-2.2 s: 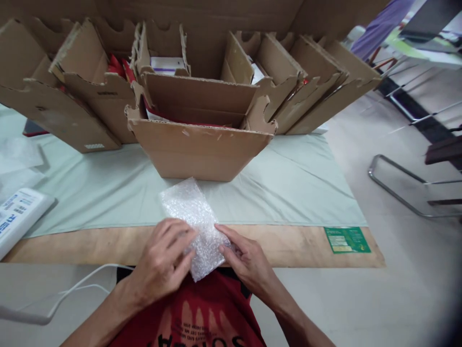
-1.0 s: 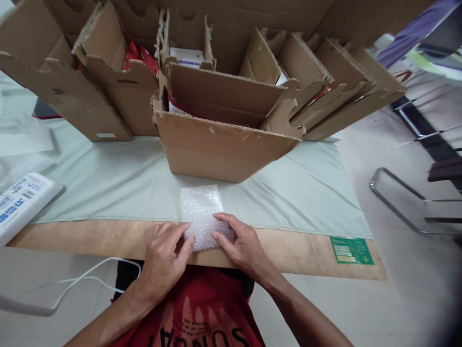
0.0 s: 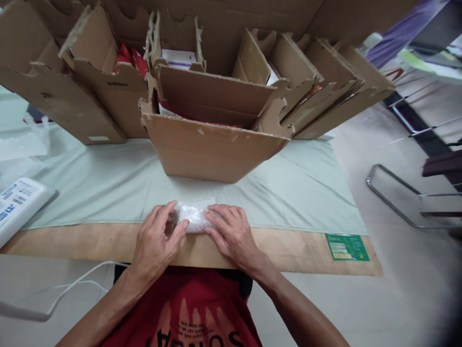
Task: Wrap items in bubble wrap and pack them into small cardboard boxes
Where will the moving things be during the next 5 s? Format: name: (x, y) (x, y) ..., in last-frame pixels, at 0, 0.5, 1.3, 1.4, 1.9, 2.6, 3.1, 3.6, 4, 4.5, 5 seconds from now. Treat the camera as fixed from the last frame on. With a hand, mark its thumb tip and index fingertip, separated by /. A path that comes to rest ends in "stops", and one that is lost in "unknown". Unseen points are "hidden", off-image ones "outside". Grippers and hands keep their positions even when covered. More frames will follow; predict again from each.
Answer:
bubble wrap sheet: (193, 217) (197, 215) (278, 227) (337, 199) (209, 109) (203, 124) (205, 123) (205, 123) (222, 165) (224, 162) (202, 146)
cardboard box with red-and-white pouches: (213, 133) (213, 133) (213, 133) (213, 133) (213, 133) (213, 133) (213, 133) (218, 137) (242, 176) (250, 178) (218, 150)
left hand: (184, 219)/(179, 204) (190, 222)/(178, 200) (205, 168)/(208, 117) (198, 147)/(200, 101) (188, 148)/(201, 127) (184, 151)/(199, 136) (183, 146)/(187, 112) (184, 133)/(165, 104) (187, 206)/(161, 164) (187, 211)/(157, 164) (207, 227)/(181, 185)
right hand: (209, 226)/(202, 215) (212, 232)/(204, 222) (291, 226)/(295, 208) (384, 189)/(414, 159) (218, 87)/(217, 96) (205, 115)/(196, 120) (202, 84)/(205, 109) (253, 165)/(265, 131) (268, 211)/(293, 172) (279, 210)/(299, 171) (270, 139)/(259, 116)

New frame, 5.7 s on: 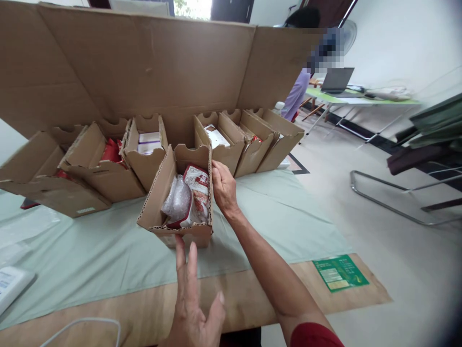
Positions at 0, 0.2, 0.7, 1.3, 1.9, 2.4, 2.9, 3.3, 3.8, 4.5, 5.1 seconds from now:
bubble wrap sheet: (177, 199) (180, 195) (181, 170) (179, 145) (175, 144) stops
cardboard box with red-and-white pouches: (182, 198) (184, 195) (187, 175) (187, 153) (187, 129) stops
cardboard box with white-and-purple packs: (147, 150) (147, 150) (147, 150) (147, 150) (147, 150) (142, 177) (209, 232) (195, 196) (187, 180) stops
large bubble wrap sheet: (27, 227) (27, 227) (27, 227) (27, 227) (27, 227) (27, 227) (27, 227) (27, 227) (27, 227) (27, 227) (98, 237)
left hand: (211, 285)/(191, 246) (214, 281)/(199, 243) (219, 233)/(206, 198) (220, 186)/(208, 162) (167, 267)/(171, 249) (151, 262)/(127, 242) (158, 265)/(159, 254) (166, 235)/(151, 214) (149, 269)/(153, 248) (165, 261)/(156, 238) (155, 268)/(154, 249)
right hand: (213, 167)/(206, 160) (214, 166)/(205, 160) (214, 181)/(208, 185) (215, 183)/(211, 185) (162, 174)/(156, 153) (161, 196)/(158, 198) (271, 251)/(269, 214) (219, 218)/(220, 209) (220, 219)/(220, 221) (56, 232)/(50, 237) (99, 223)/(101, 218)

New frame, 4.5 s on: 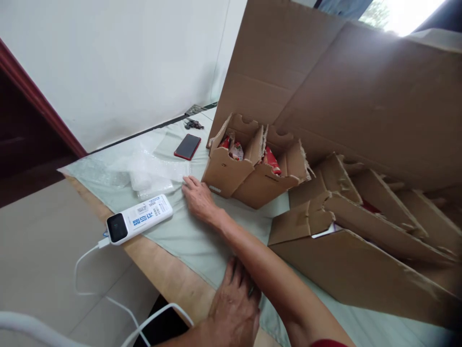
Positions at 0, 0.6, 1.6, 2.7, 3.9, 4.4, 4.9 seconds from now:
large bubble wrap sheet: (160, 169) (230, 236) (273, 291) outside (292, 338) (297, 341) (309, 335)
left hand: (265, 311)/(263, 275) (254, 310)/(258, 286) (270, 321)/(279, 308) (271, 285)/(264, 267) outside/(293, 328) outside outside/(294, 321)
right hand: (189, 195)/(181, 193) (277, 248)/(275, 242) outside outside/(361, 334) outside/(326, 319) outside outside

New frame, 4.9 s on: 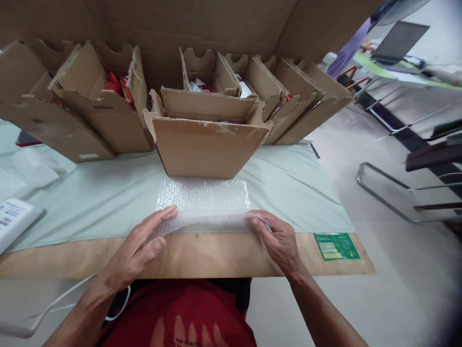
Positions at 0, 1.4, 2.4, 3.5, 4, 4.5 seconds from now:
large bubble wrap sheet: (204, 207) (208, 203) (166, 219) (198, 203) (193, 202) (208, 94)
left hand: (165, 235)/(175, 207) (164, 201)/(162, 206) (145, 241)/(169, 219) (149, 195)/(144, 189) (134, 193)/(116, 160) (141, 88)/(132, 44)
right hand: (253, 217)/(246, 218) (243, 198)/(242, 197) (186, 233)/(182, 233) (230, 198)/(234, 178) (250, 201)/(247, 178) (258, 90)/(256, 91)

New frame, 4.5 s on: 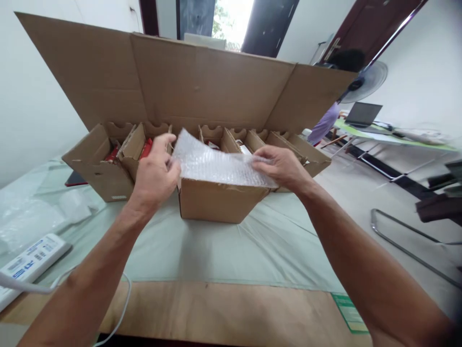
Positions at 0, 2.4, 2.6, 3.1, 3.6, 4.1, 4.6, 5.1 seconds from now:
cardboard box with white-and-purple packs: (220, 193) (218, 190) (212, 188) (175, 202) (183, 206) (165, 201) (173, 194) (181, 161)
large bubble wrap sheet: (220, 166) (216, 175) (209, 176) (174, 189) (181, 201) (168, 197) (176, 188) (184, 148)
left hand: (178, 163)/(178, 142) (197, 186)/(184, 168) (187, 188)/(170, 163) unknown
right hand: (254, 164)/(253, 163) (248, 190)/(248, 177) (251, 192)/(253, 173) (222, 206)/(224, 183) (220, 192)/(218, 176) (199, 178)/(202, 163) (204, 178)/(196, 168) (204, 188)/(201, 198)

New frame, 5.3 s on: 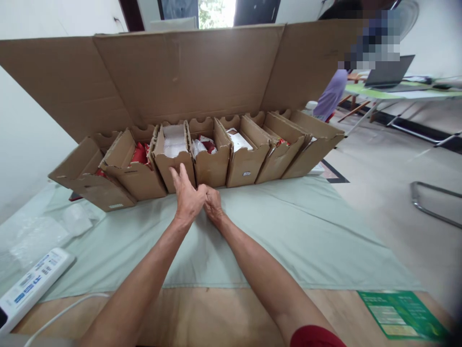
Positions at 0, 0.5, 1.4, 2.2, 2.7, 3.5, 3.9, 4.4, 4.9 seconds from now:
cardboard box with white-and-purple packs: (173, 159) (174, 141) stops
cardboard box with red snack bags: (134, 164) (134, 164) (187, 217) (193, 183) stops
small bubble wrap sheet: (77, 221) (77, 221) (77, 221) (77, 221) (77, 221) (163, 238) (194, 252) (202, 249) (189, 254)
left hand: (202, 185)/(182, 162) (191, 290)/(194, 259) (142, 259)/(123, 240) (170, 253)/(168, 231) (176, 263)/(177, 242) (163, 263)/(157, 235) (171, 248)/(162, 227) (180, 245)/(170, 259) (185, 245)/(173, 266)
right hand: (199, 187)/(199, 197) (178, 193)/(174, 190) (237, 200)/(236, 188) (229, 218)/(234, 227) (108, 229)/(101, 234) (166, 226)/(175, 230) (204, 247)/(208, 245) (215, 242)/(213, 235) (191, 274)/(192, 249)

